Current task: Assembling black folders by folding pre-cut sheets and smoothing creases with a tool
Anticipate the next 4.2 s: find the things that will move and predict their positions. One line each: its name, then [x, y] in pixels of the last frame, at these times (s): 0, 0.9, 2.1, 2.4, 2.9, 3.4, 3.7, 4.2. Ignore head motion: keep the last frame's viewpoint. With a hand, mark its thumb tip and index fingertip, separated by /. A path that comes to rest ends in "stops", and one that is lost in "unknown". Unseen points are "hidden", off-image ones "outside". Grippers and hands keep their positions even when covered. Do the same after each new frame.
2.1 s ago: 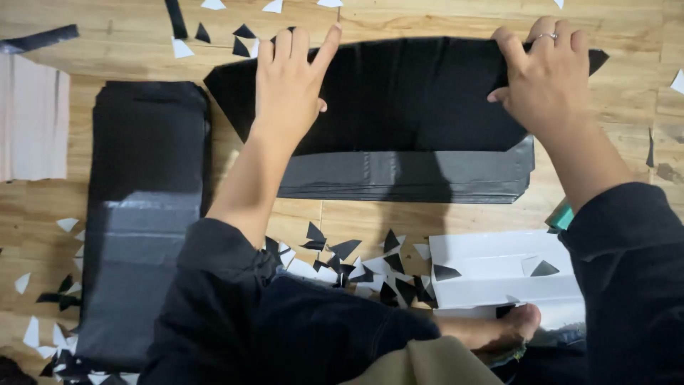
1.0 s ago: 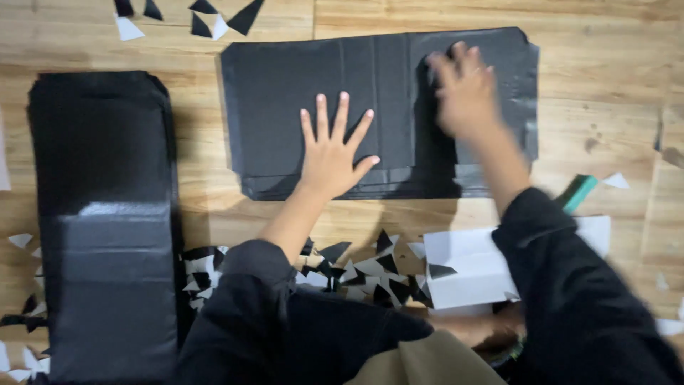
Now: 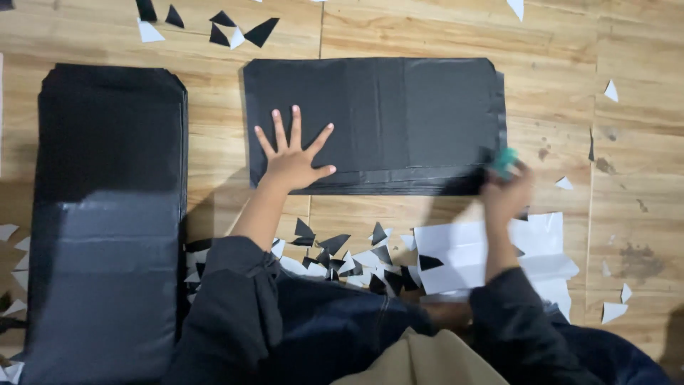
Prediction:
green smoothing block: [504, 163] [356, 158] [332, 160] [472, 156] [542, 194] stops
stack of black folder covers: [374, 128] [374, 128] [374, 128] [374, 128] [378, 122] [388, 150] [411, 98] [395, 150]
black folder cover: [374, 118] [374, 118] [374, 118] [374, 118] [379, 115] [389, 143] [410, 98] hidden
left hand: [334, 168]/[330, 126] [335, 168]/[332, 128] [311, 150]/[329, 127] [305, 156]/[330, 131] [281, 139]/[239, 136] [277, 172]/[257, 159] [274, 144]/[248, 116] [252, 175]/[237, 157]
right hand: [492, 177]/[519, 162] [359, 178]/[355, 166] [346, 181]/[336, 169] [463, 174]/[470, 155] [472, 144]/[496, 137] [485, 179]/[492, 163] [504, 168]/[526, 147] [483, 192]/[499, 166]

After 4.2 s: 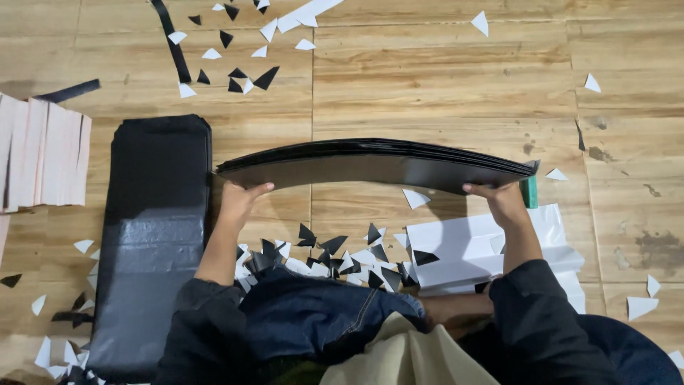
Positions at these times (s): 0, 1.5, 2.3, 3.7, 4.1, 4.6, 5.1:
stack of black folder covers: [376, 160] [372, 169] [370, 169] [353, 177] [370, 175] [379, 175] [381, 176]
left hand: [264, 195]/[253, 182] [335, 156]/[320, 157] [353, 174]/[343, 163] [290, 165]/[288, 160] [355, 166]/[355, 153] [316, 161]/[306, 152] [287, 166]/[269, 154]
right hand: [458, 188]/[468, 163] [400, 167]/[399, 154] [399, 163]/[393, 155] [363, 164]/[361, 152] [362, 161]/[370, 157] [461, 160]/[474, 156] [493, 161]/[498, 152]

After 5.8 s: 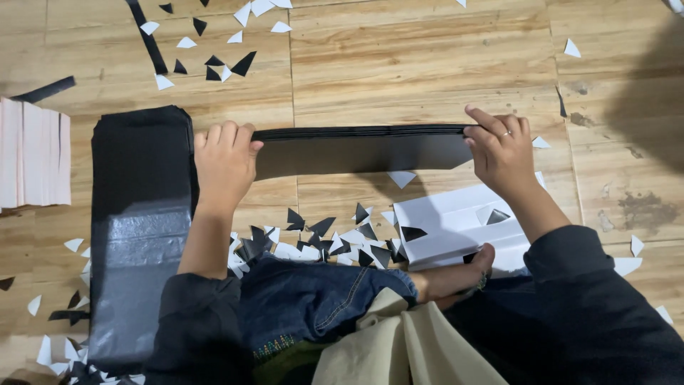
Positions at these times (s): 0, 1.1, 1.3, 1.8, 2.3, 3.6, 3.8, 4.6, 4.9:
stack of black folder covers: [361, 148] [367, 151] [375, 150] [344, 147] [97, 225] [129, 247] [128, 246] [141, 244] [153, 241]
left hand: [265, 145]/[249, 130] [235, 164]/[221, 149] [250, 170]/[214, 188] [218, 210]/[213, 204] [87, 375]/[68, 366] [98, 357]/[105, 351] [103, 349]/[109, 351] [124, 352]/[125, 356] [151, 343]/[151, 345]
right hand: [463, 136]/[466, 129] [489, 148]/[499, 137] [470, 158]/[472, 151] [448, 138]/[457, 115] [131, 97]/[119, 46] [318, 208]/[317, 201] [191, 253]/[200, 240] [175, 239]/[188, 237] [202, 243]/[210, 238]

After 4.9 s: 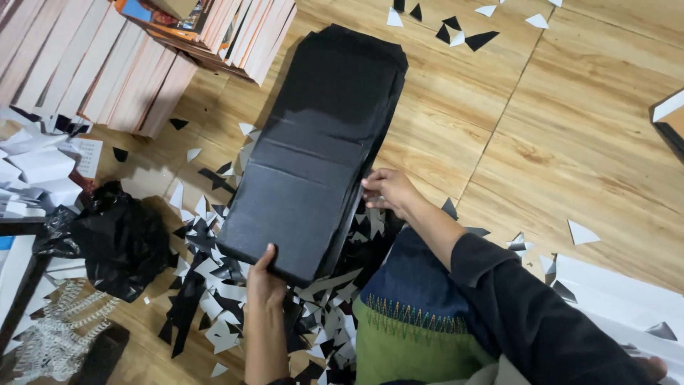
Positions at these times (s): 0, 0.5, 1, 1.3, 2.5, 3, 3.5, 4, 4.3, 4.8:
black folder cover with brown lining: hidden hidden hidden hidden [468, 176] [590, 170] [608, 181] [674, 201] [646, 236] outside
left hand: [274, 243]/[269, 243] [279, 241]/[245, 236] [348, 206]/[333, 167] [351, 203]/[339, 161] [349, 197]/[335, 167] [417, 150]/[407, 130] [492, 158]/[498, 139] [499, 193]/[503, 198] [459, 218]/[470, 223] [507, 121]/[575, 61]
right hand: [361, 182]/[366, 182] [363, 188]/[367, 187] [362, 190]/[362, 190] [372, 183]/[374, 185] [488, 175]/[497, 162] [584, 170]/[580, 174] [570, 222]/[585, 220] [649, 233]/[631, 219] [629, 291]/[605, 282] [655, 182]/outside

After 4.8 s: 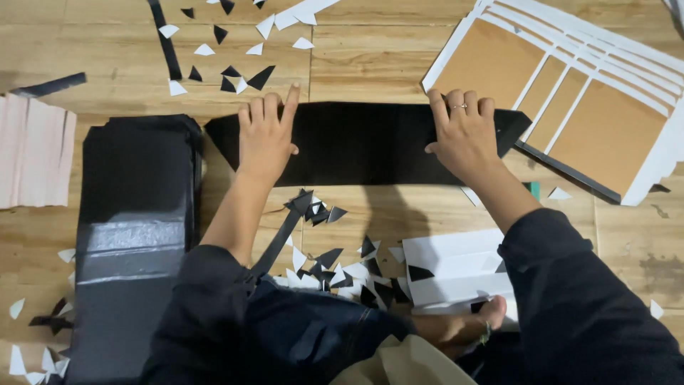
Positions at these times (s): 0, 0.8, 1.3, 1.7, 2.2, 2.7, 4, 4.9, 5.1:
green smoothing block: [532, 190] [532, 190] [532, 190] [532, 190] [482, 180] [460, 197] [302, 212] [506, 175] [547, 195]
black folder cover with brown lining: [369, 144] [369, 149] [363, 159] stops
thin black strip: [278, 241] [247, 220] [237, 228] stops
left hand: [290, 150]/[295, 88] [320, 249]/[342, 231] [361, 197]/[350, 157] [360, 203]/[351, 166] [363, 210]/[340, 171] [364, 208]/[341, 170] [293, 186]/[306, 180] [305, 309]/[313, 298] [405, 236]/[406, 237]
right hand: [433, 151]/[434, 95] [421, 148]/[409, 125] [396, 171]/[404, 134] [402, 202]/[421, 168] [476, 194]/[497, 174] [459, 210]/[463, 204] [317, 223]/[311, 218] [502, 167]/[546, 158] [541, 183]/[567, 174]

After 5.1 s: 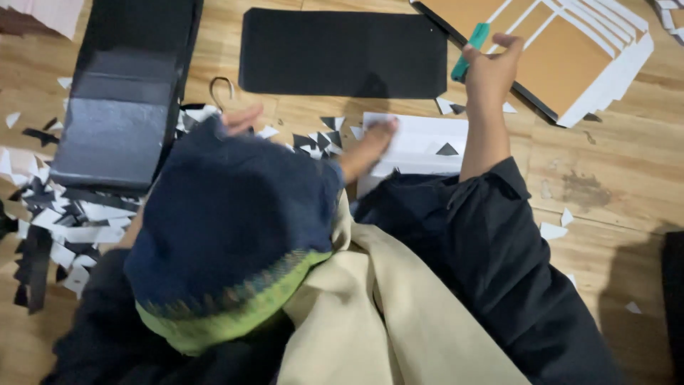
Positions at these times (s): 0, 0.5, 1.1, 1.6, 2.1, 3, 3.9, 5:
green smoothing block: [470, 51] [471, 110] [432, 115] [450, 113] [435, 90] [321, 64] [478, 110] [491, 112]
left hand: [358, 104]/[359, 105] [167, 210]/[170, 215] [552, 72]/[600, 39] [386, 165]/[410, 161] [268, 92]/[269, 74] [258, 83]/[255, 65] [257, 83]/[252, 60] [275, 124]/[275, 107]
right hand: [470, 47]/[491, 41] [464, 112]/[474, 104] [428, 132]/[436, 113] [458, 144]/[466, 108] [447, 105]/[446, 90] [331, 87]/[334, 87] [468, 129]/[491, 119] [470, 167]/[460, 155]

